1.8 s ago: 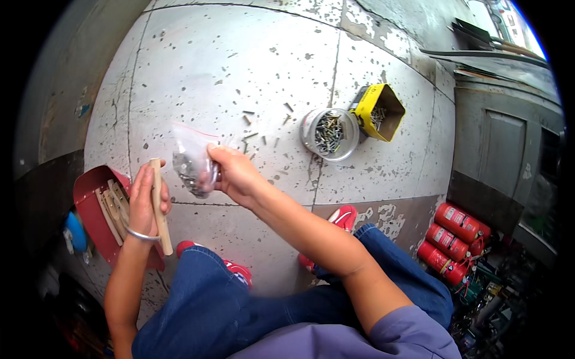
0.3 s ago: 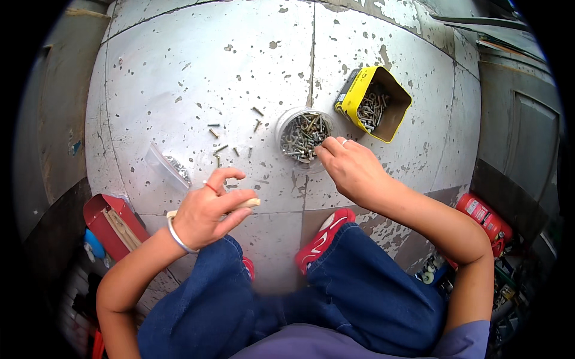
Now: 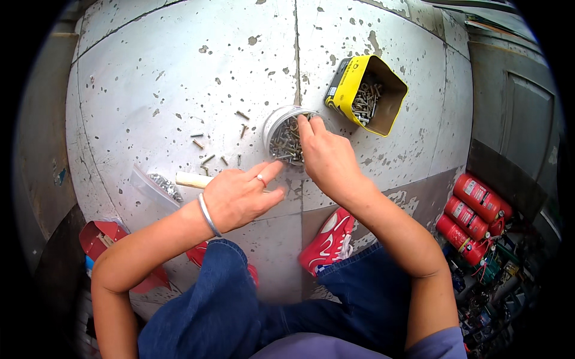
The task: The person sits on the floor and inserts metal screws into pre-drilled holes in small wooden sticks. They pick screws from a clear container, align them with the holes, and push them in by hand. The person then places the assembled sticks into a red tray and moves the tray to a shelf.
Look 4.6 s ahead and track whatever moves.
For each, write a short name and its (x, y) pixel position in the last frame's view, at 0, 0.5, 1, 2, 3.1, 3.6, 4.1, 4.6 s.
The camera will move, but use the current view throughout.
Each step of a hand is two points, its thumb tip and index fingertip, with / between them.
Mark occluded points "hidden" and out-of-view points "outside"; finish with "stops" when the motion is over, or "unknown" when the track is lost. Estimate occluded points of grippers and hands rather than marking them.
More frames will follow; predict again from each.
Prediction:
drilled wooden stick: (220, 185) (221, 197) (221, 198) (218, 201) (217, 198) (215, 196) (217, 192) (218, 190)
left hand: (269, 199)/(276, 191) (264, 211)/(273, 205) (265, 210)/(272, 202) (263, 213)/(267, 206) (262, 208)/(265, 201) (261, 205)/(267, 197) (267, 203)/(267, 197) (267, 204)/(266, 197)
right hand: (312, 145)/(306, 125) (294, 181)/(287, 160) (292, 152)/(291, 139) (291, 145)/(294, 130) (310, 173)/(311, 163) (301, 142)/(302, 135) (302, 135)/(304, 132) (295, 132)/(301, 128)

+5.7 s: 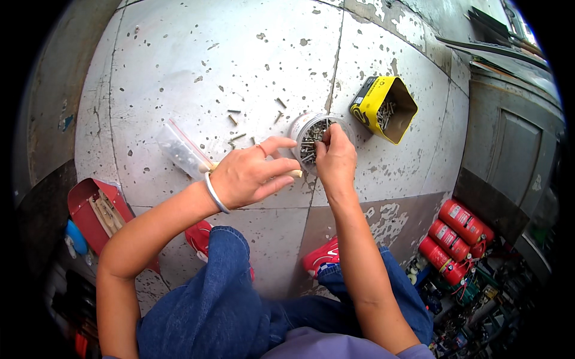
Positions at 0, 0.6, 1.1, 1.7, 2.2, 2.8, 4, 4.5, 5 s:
drilled wooden stick: (252, 171) (254, 171) (261, 166) (260, 167) (261, 173) (238, 192) (229, 186) (232, 184) (232, 181)
small metal nut: hidden hidden hidden hidden (302, 165) (273, 172) (263, 177) (262, 174) (260, 171)
short metal screw: hidden hidden hidden hidden (299, 166) (264, 171) (258, 179) (257, 176) (256, 172)
left hand: (286, 179)/(293, 169) (289, 180)/(295, 170) (283, 167)/(287, 157) (282, 166)/(285, 156) (293, 178)/(300, 160) (271, 174)/(263, 166) (255, 183)/(256, 176) (253, 183)/(254, 169) (252, 179)/(256, 169)
right hand: (320, 142)/(326, 139) (314, 128)/(321, 130) (317, 132)/(322, 132) (316, 130)/(320, 128) (302, 170)/(298, 164) (280, 180)/(279, 170) (267, 178)/(259, 176) (258, 170)/(246, 188) (268, 172)/(259, 173)

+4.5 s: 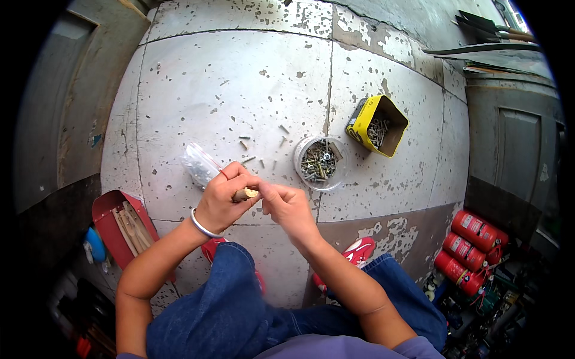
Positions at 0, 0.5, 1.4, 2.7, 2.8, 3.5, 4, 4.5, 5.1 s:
drilled wooden stick: (242, 195) (241, 192) (241, 190) (240, 194) (238, 193) (239, 189) (239, 190) (241, 193) (242, 211)
left hand: (260, 195)/(260, 182) (258, 191)/(261, 181) (259, 188)/(259, 179) (267, 191)/(267, 183) (267, 190)/(267, 182) (269, 189)/(276, 178) (267, 190)/(277, 180) (270, 191)/(277, 182) (262, 188)/(283, 166)
right hand: (263, 183)/(254, 199) (271, 184)/(265, 187) (270, 189)/(271, 184) (278, 183)/(277, 182) (278, 182)/(277, 181) (284, 182)/(279, 180) (287, 181)/(283, 178) (286, 182)/(280, 184) (279, 188)/(280, 179)

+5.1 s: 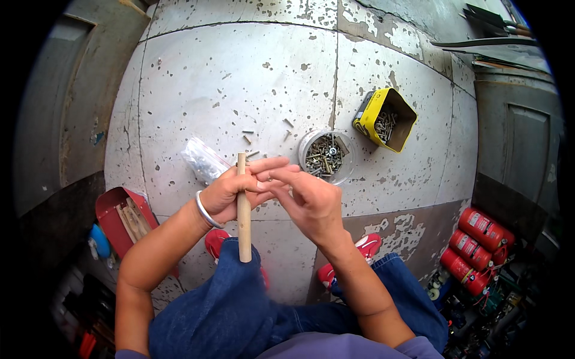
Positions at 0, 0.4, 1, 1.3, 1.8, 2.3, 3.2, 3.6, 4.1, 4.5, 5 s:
drilled wooden stick: (243, 208) (238, 206) (242, 198) (246, 196) (224, 200) (231, 201) (239, 201) (239, 194) (247, 185) (261, 194) (271, 191)
small metal nut: hidden hidden (267, 182) (266, 177) (265, 165) (265, 169) (263, 176) (276, 178) (285, 183) (265, 180) (262, 182)
left hand: (263, 185)/(286, 161) (261, 172)/(283, 159) (259, 172)/(265, 182) (260, 165)/(265, 175) (229, 150)/(261, 148) (239, 157)/(269, 141) (240, 162)/(274, 154) (233, 154)/(254, 158) (244, 169)/(251, 147) (239, 170)/(267, 152) (242, 172)/(262, 156)
right hand: (281, 185)/(282, 175) (279, 179)/(278, 171) (275, 184)/(272, 172) (270, 180)/(271, 167) (269, 170)/(266, 159) (263, 173)/(259, 163) (265, 183)/(267, 172) (276, 182)/(277, 173) (291, 182)/(281, 178) (269, 183)/(267, 175) (265, 183)/(263, 177)

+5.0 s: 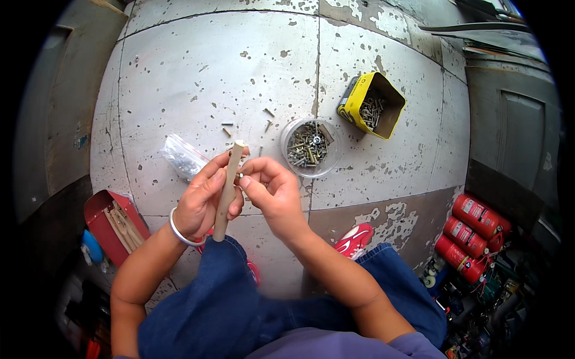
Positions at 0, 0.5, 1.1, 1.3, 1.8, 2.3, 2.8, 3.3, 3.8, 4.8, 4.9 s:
drilled wooden stick: (227, 190) (222, 160) (235, 174) stops
left hand: (219, 167)/(241, 149) (219, 158)/(220, 153) (219, 164)/(217, 155) (222, 166)/(222, 156) (265, 187)/(281, 182) (259, 202)/(271, 198) (255, 212)/(265, 208) (223, 170)/(219, 164) (283, 197)/(296, 183) (313, 190)/(291, 159) (309, 190)/(285, 159)
right hand: (244, 177)/(241, 171) (252, 189)/(251, 193) (312, 136)/(312, 134) (310, 154)/(307, 149) (335, 158)/(342, 155) (328, 147)/(329, 142) (322, 147)/(323, 141) (253, 198)/(252, 192) (326, 166)/(338, 175) (327, 162)/(332, 172) (327, 161)/(331, 172)

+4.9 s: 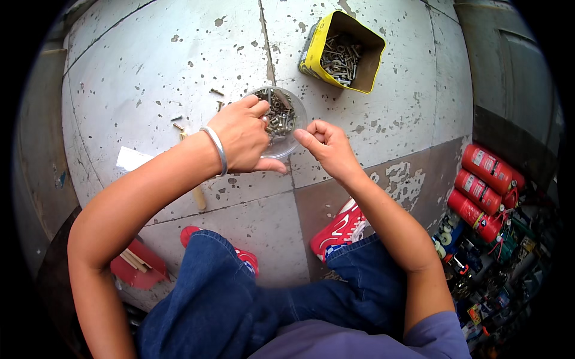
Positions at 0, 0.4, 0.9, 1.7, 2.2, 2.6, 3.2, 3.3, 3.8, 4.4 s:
small metal nut: hidden hidden hidden hidden hidden (277, 166) (261, 179) (258, 181) (244, 191) (242, 195)
long thin metal screw: hidden hidden hidden hidden hidden (277, 156) (253, 171) (249, 173) (230, 186) (253, 198)
left hand: (279, 172)/(246, 140) (273, 171)/(243, 148) (279, 170)/(248, 138) (256, 144)/(242, 142) (262, 128)/(257, 127) (261, 167)/(257, 147) (240, 199)/(238, 194) (236, 196)/(233, 192) (234, 190)/(239, 172) (234, 192)/(240, 188)
right hand: (297, 132)/(306, 144) (295, 132)/(305, 144) (295, 133)/(305, 144) (294, 133)/(304, 143) (294, 132)/(304, 143) (279, 170)/(277, 169) (249, 191)/(255, 204) (246, 189)/(252, 200) (248, 194)/(255, 197) (247, 199)/(255, 196)

